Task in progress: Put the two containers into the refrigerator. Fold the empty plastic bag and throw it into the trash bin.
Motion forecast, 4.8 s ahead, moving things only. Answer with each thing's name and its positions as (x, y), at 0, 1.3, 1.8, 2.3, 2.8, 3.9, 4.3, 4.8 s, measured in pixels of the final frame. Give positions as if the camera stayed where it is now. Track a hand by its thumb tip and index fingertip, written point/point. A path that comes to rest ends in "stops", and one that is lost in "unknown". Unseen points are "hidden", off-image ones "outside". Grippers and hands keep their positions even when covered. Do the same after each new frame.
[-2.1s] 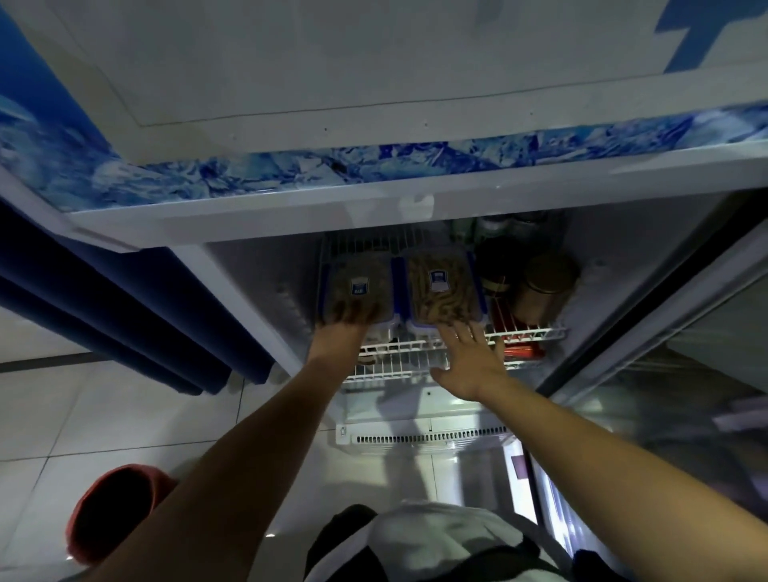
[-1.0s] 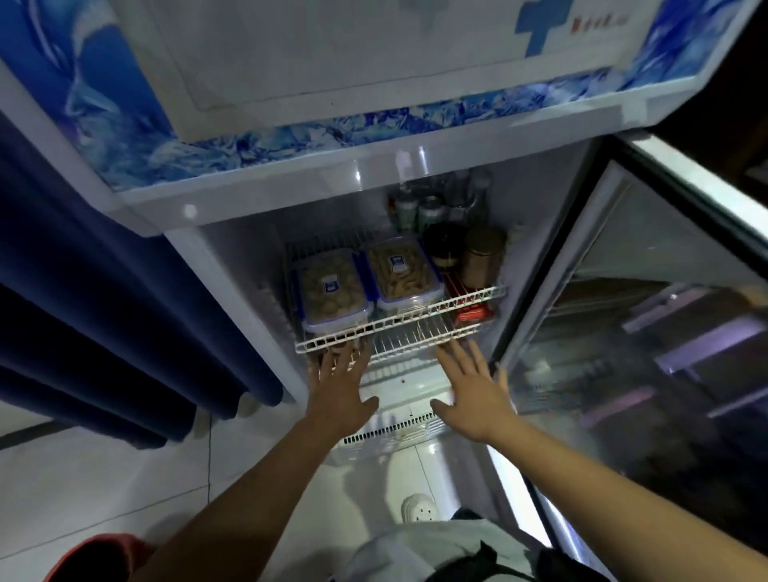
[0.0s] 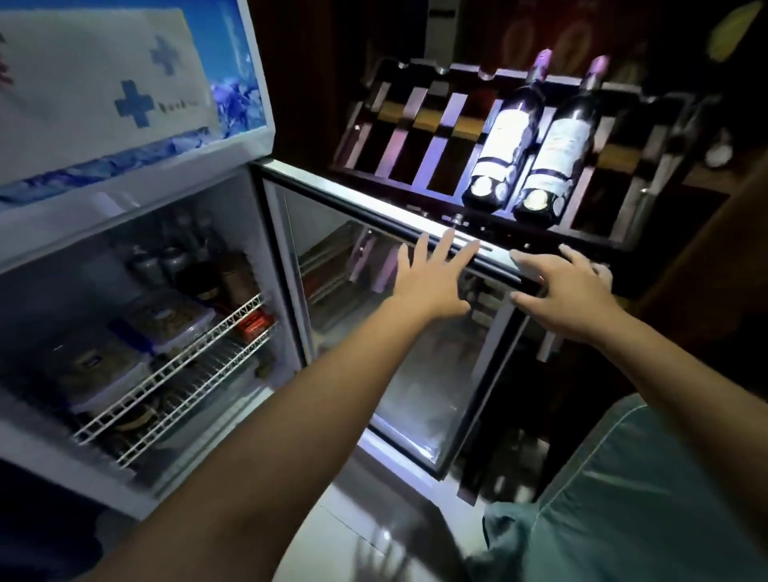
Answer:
glass refrigerator door: (402, 330) (207, 347) (166, 357) (167, 344) (167, 344) hidden hidden hidden
left hand: (464, 303)/(473, 240) (105, 515)/(11, 463) outside outside outside unknown
right hand: (507, 292)/(512, 251) (103, 405)/(75, 325) (85, 371)/(53, 303) (89, 368)/(50, 306) (77, 541)/(28, 514) unknown

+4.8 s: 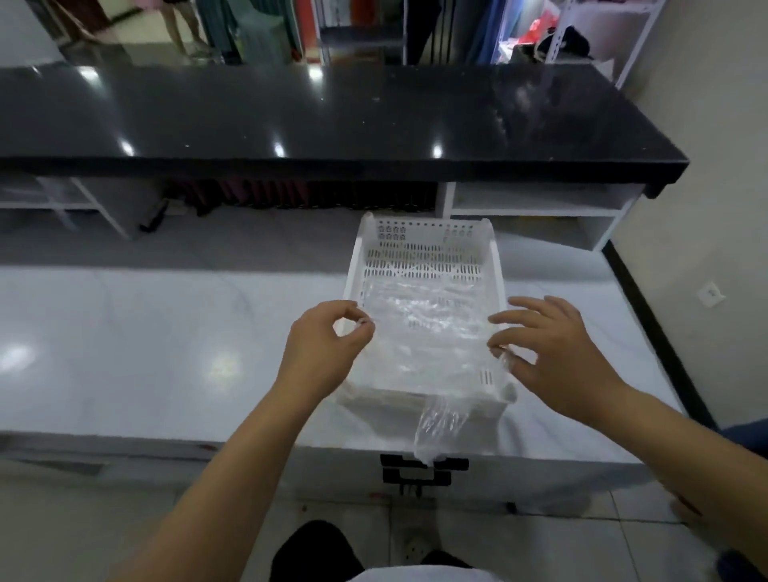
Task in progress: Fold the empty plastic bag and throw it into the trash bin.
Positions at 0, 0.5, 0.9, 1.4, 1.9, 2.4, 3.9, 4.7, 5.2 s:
clear plastic bag: (426, 330) (250, 217) (265, 293) (249, 346) (269, 358) (255, 371) stops
clear plastic bag: (430, 360) (430, 360) (430, 360) (430, 360) (430, 360) (430, 360) (398, 307) (240, 277) (211, 321)
left hand: (372, 320)/(370, 324) (130, 184)/(142, 184) (130, 327)/(138, 323) (81, 272)/(89, 246) (211, 325)/(200, 300) (217, 324)/(207, 288) (354, 238)/(358, 227) (153, 319)/(159, 309) (72, 326)/(59, 326)
right hand: (502, 360)/(495, 353) (198, 239)/(194, 236) (168, 383)/(165, 376) (220, 297)/(226, 269) (253, 311)/(263, 284) (239, 292)/(257, 255) (378, 227)/(372, 210) (215, 198)/(214, 204) (264, 260)/(257, 263)

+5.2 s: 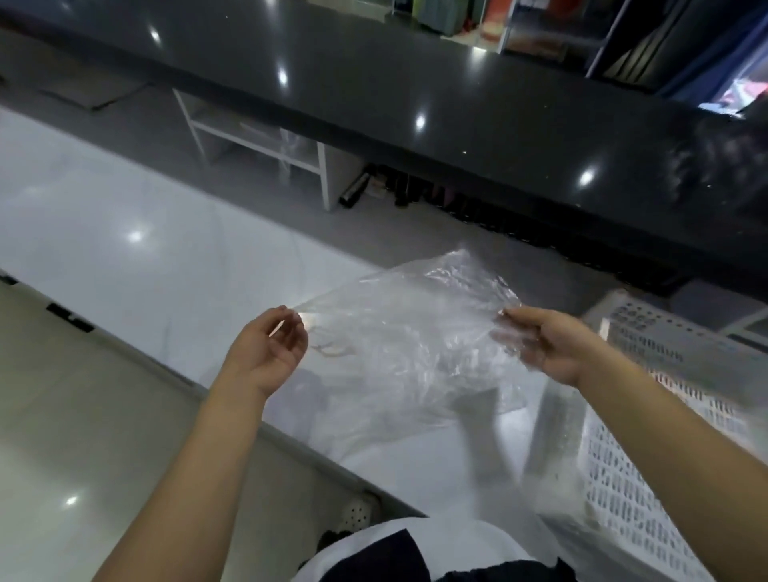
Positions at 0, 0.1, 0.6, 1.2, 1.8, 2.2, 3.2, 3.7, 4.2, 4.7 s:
clear plastic bag: (390, 384) (390, 384) (390, 384) (390, 384) (390, 384) (411, 381) (456, 404) (433, 412) (413, 408) (416, 407)
clear plastic bag: (408, 348) (400, 359) (403, 366) (423, 372) (414, 370) (425, 370) (470, 399) (444, 408) (425, 404) (431, 404)
left hand: (297, 316)/(289, 315) (301, 323)/(297, 321) (330, 315)/(319, 285) (421, 367)/(386, 334) (392, 386)/(358, 350) (413, 331)/(405, 293) (462, 409)/(465, 368) (442, 404)/(431, 364) (409, 422)/(379, 376) (425, 380)/(429, 350)
right hand: (505, 316)/(498, 317) (492, 342)/(491, 346) (480, 335)/(494, 310) (441, 333)/(452, 296) (446, 324)/(451, 292) (432, 415)/(438, 370) (519, 390)/(514, 368) (466, 371)/(478, 341) (463, 370)/(480, 339) (450, 415)/(461, 370)

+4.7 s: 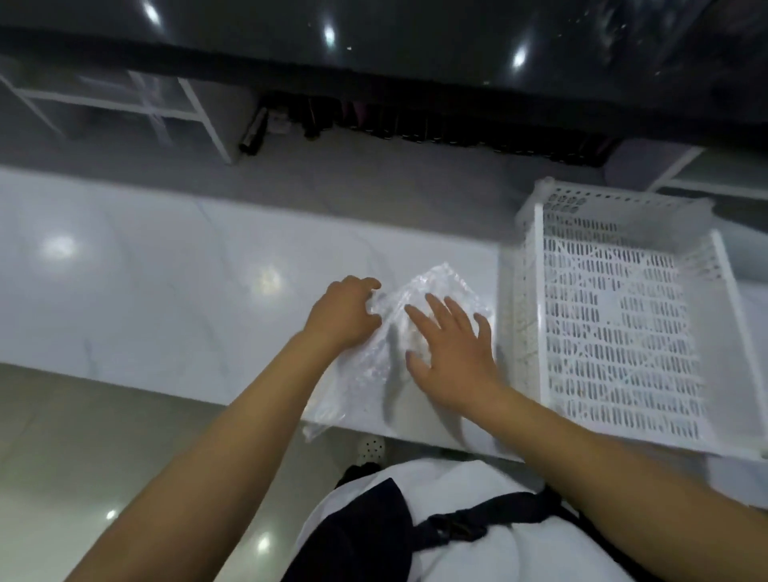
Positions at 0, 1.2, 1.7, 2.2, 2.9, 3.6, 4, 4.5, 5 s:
clear plastic bag: (386, 342) (403, 296) (479, 348) (651, 485) outside outside outside outside (733, 430)
clear plastic bag: (389, 338) (408, 296) (481, 349) (624, 465) outside outside outside outside (713, 429)
left hand: (377, 317)/(375, 285) (396, 267)/(401, 231) (470, 344)/(489, 296) (629, 416)/(637, 413) outside outside outside outside (727, 445)/(710, 430)
right hand: (407, 344)/(409, 297) (429, 303)/(428, 307) (493, 361)/(504, 366) (696, 495)/(766, 397) outside outside outside outside outside

